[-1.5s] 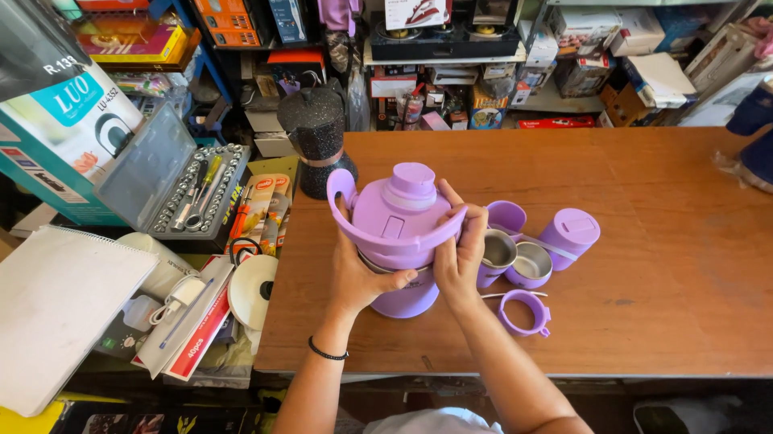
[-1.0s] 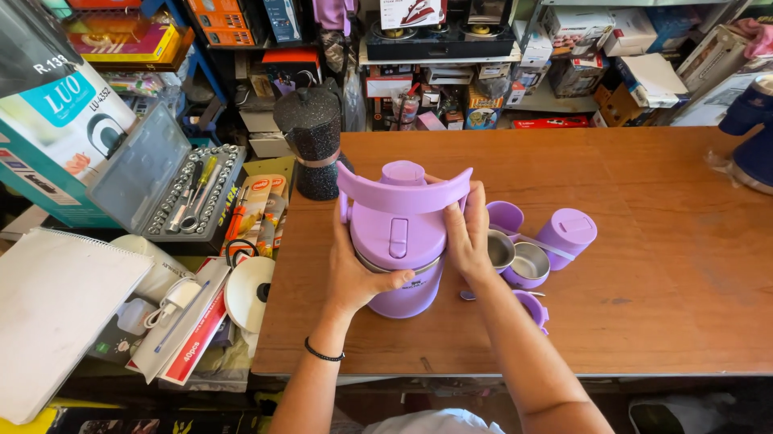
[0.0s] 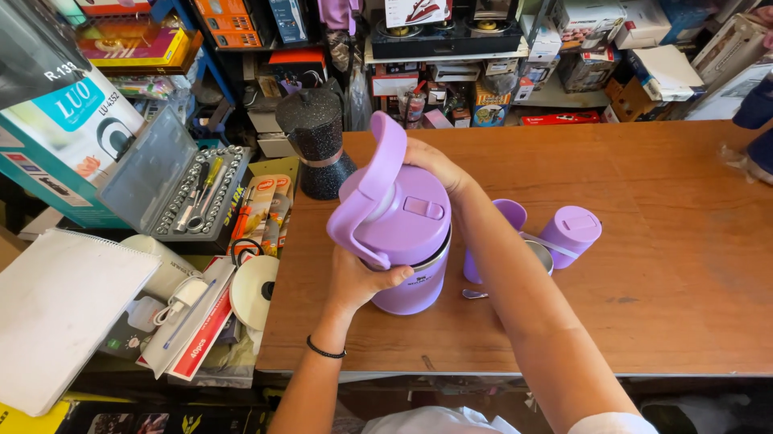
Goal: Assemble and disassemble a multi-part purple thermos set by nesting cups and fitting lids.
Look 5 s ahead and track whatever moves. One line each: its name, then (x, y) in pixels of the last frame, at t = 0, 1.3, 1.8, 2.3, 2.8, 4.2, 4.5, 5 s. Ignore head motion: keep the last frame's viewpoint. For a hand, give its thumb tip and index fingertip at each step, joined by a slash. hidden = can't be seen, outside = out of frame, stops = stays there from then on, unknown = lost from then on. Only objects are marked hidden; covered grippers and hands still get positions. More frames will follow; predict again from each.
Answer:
large purple thermos lid with handle: (393, 209) (656, 232) (621, 233) stops
large purple steel thermos body: (407, 277) (415, 248) (413, 246) (418, 266) (413, 243) (411, 265) stops
slim purple cup with flared steel rim: (493, 253) (493, 253) (493, 253) (493, 253) (493, 253) (423, 295) (390, 267) (373, 245)
left hand: (412, 272)/(374, 215) (416, 297)/(383, 280) (415, 293)/(381, 277) (414, 316)/(378, 299) (414, 292)/(384, 276) (415, 308)/(407, 272) (413, 284)/(363, 232) (396, 267)/(343, 213)
right hand: (398, 154)/(386, 147) (696, 251)/(706, 261) (659, 255)/(665, 258) (650, 275)/(683, 256) (514, 275)/(527, 258) (437, 326)/(431, 326) (489, 303)/(496, 290) (569, 267)/(590, 250)

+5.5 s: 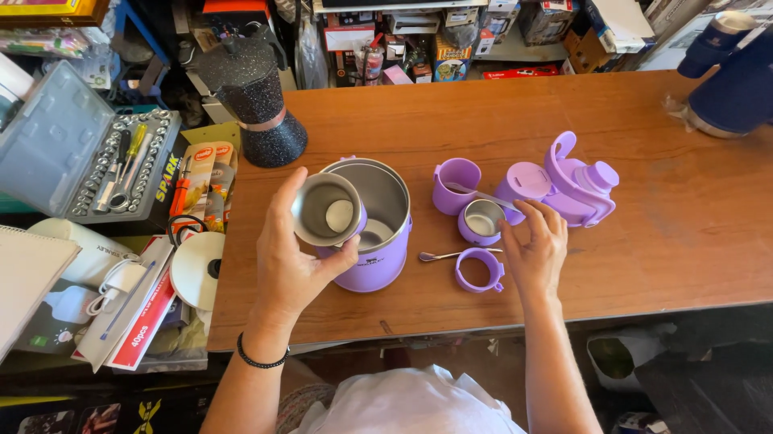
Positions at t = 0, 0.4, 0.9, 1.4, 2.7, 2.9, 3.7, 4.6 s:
slim purple cup with flared steel rim: (329, 211) (328, 212) (334, 200) (361, 200) (289, 263) stops
purple steel tumbler: (519, 194) (519, 194) (519, 194) (519, 194) (493, 231) (467, 274) (398, 309) (387, 310)
small round purple tumbler lid: (529, 180) (529, 180) (529, 180) (529, 180) (540, 228) (511, 268) (420, 310) (414, 306)
left hand: (352, 234)/(297, 172) (352, 235)/(299, 175) (356, 229)/(322, 151) (363, 233)/(375, 164) (313, 281)/(273, 235) (319, 283)/(267, 230) (413, 323)/(393, 279) (383, 339)/(386, 275)
right hand: (503, 221)/(518, 204) (528, 223)/(549, 204) (541, 191)/(546, 157) (540, 205)/(534, 161) (524, 269)/(538, 191) (493, 313)/(496, 221) (407, 319)/(407, 274) (412, 375)/(405, 284)

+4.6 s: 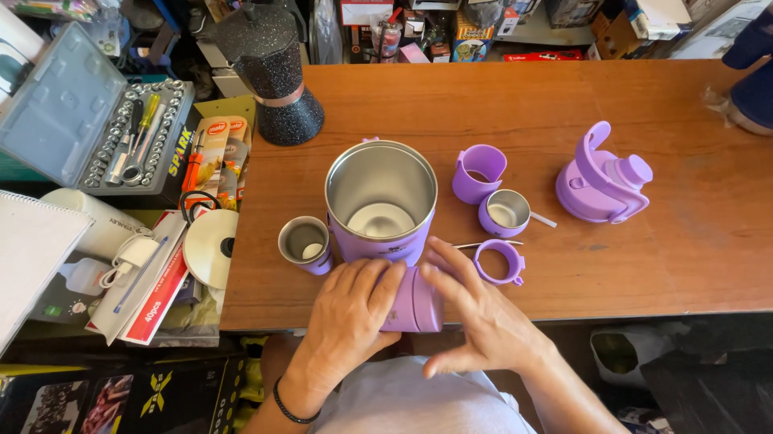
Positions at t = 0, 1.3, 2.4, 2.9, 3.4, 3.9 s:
slim purple cup with flared steel rim: (306, 245) (306, 245) (318, 289) (376, 291) (380, 291) (369, 245)
purple steel tumbler: (399, 300) (396, 313) (396, 291) (407, 300) (408, 301) (425, 259)
small round purple tumbler lid: (429, 299) (436, 268) stops
left hand: (393, 329)/(400, 265) (408, 352)/(385, 274) (336, 326)/(274, 240) (394, 325)/(366, 248) (404, 338)/(377, 240) (401, 294)/(366, 172)
right hand: (424, 369)/(421, 276) (415, 339)/(437, 267) (390, 327)/(404, 256) (396, 327)/(403, 263) (393, 332)/(405, 264) (397, 301)/(451, 224)

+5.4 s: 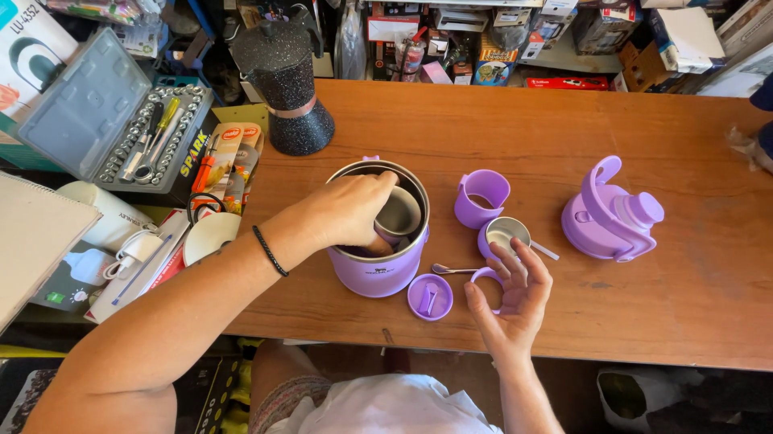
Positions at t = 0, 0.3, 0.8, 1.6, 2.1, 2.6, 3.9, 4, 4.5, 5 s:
slim purple cup with flared steel rim: (395, 215) (384, 207) (378, 205) stops
purple steel tumbler: (397, 241) (386, 236) (379, 237) (364, 234) stops
short purple plastic ring holder: (489, 289) (489, 289) (489, 289) (494, 291) (505, 281) (369, 234) (388, 235) (387, 233) (376, 185) (384, 175)
left hand: (385, 255)/(381, 199) (380, 242)/(377, 187) (377, 233)/(371, 195) (364, 297)/(355, 285) (353, 308)/(335, 289) (310, 316)/(295, 301) (297, 311)/(283, 298) (296, 312)/(282, 299) (301, 310)/(288, 296) (399, 277)/(378, 212)
right hand: (470, 289)/(520, 254) (471, 290)/(520, 256) (493, 275)/(527, 251) (487, 317)/(490, 312) (560, 287)/(551, 268) (387, 207)/(378, 208) (384, 240)/(379, 238) (384, 233)/(380, 232) (398, 178)/(382, 158) (398, 189)/(391, 176)

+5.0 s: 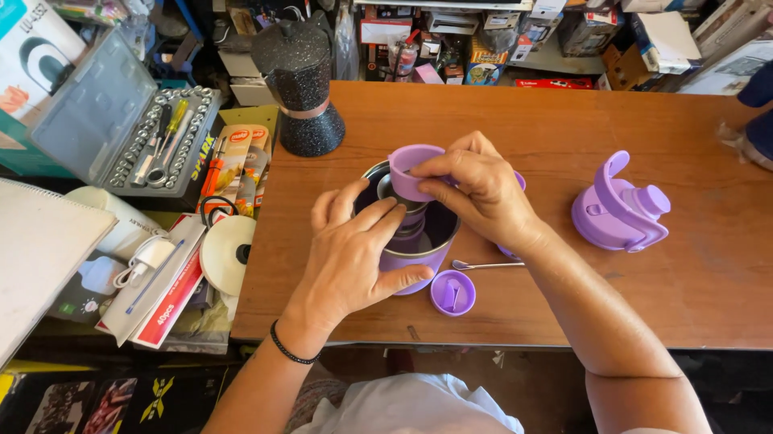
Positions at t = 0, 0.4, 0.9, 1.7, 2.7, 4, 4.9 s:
slim purple cup with flared steel rim: (402, 203) (400, 205) (398, 208) (402, 207) (365, 223) (335, 87) (544, 138)
purple steel tumbler: (408, 229) (408, 229) (408, 229) (400, 227) hidden (434, 182) (525, 204)
short purple plastic ring holder: (418, 171) (413, 180) (399, 184) (531, 262) (523, 276) (536, 272) (536, 272)
left hand: (433, 273)/(404, 210) (433, 286)/(400, 218) (429, 284)/(398, 222) (386, 236)/(396, 213) (408, 231)/(403, 223) (394, 135)/(392, 161) (530, 237)/(480, 68)
right hand: (424, 187)/(417, 174) (418, 205)/(409, 191) (409, 206)/(399, 195) (530, 298)/(523, 290) (522, 304)/(523, 299) (475, 266)/(516, 228) (482, 232)/(558, 168)

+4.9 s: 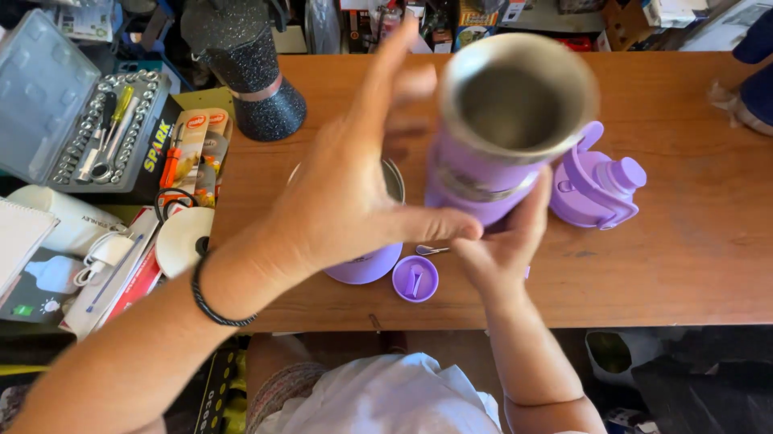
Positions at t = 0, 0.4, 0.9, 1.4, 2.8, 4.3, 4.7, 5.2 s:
slim purple cup with flared steel rim: (510, 115) (301, 112) (273, 108) (263, 59) (334, 153) (350, 177) stops
purple steel tumbler: (477, 195) (378, 180) (366, 181) (384, 160) (388, 216) (353, 217) (356, 212) (361, 215)
tall purple plastic cup sleeve: (463, 169) (463, 169) (461, 154) (418, 214) (409, 229) (358, 225) (358, 222) (362, 227)
left hand: (473, 237)/(409, 42) (371, 203)/(336, 137) (351, 200)/(307, 131) (366, 189)/(311, 88) (381, 252)/(365, 160) (346, 220)/(326, 173) (349, 206)/(328, 157) (355, 208)/(342, 194)
right hand: (441, 223)/(524, 149) (450, 192)/(500, 116) (449, 182)/(478, 131) (385, 226)/(430, 135) (365, 242)/(401, 149) (342, 208)/(333, 143) (353, 200)/(343, 159) (454, 222)/(460, 202)

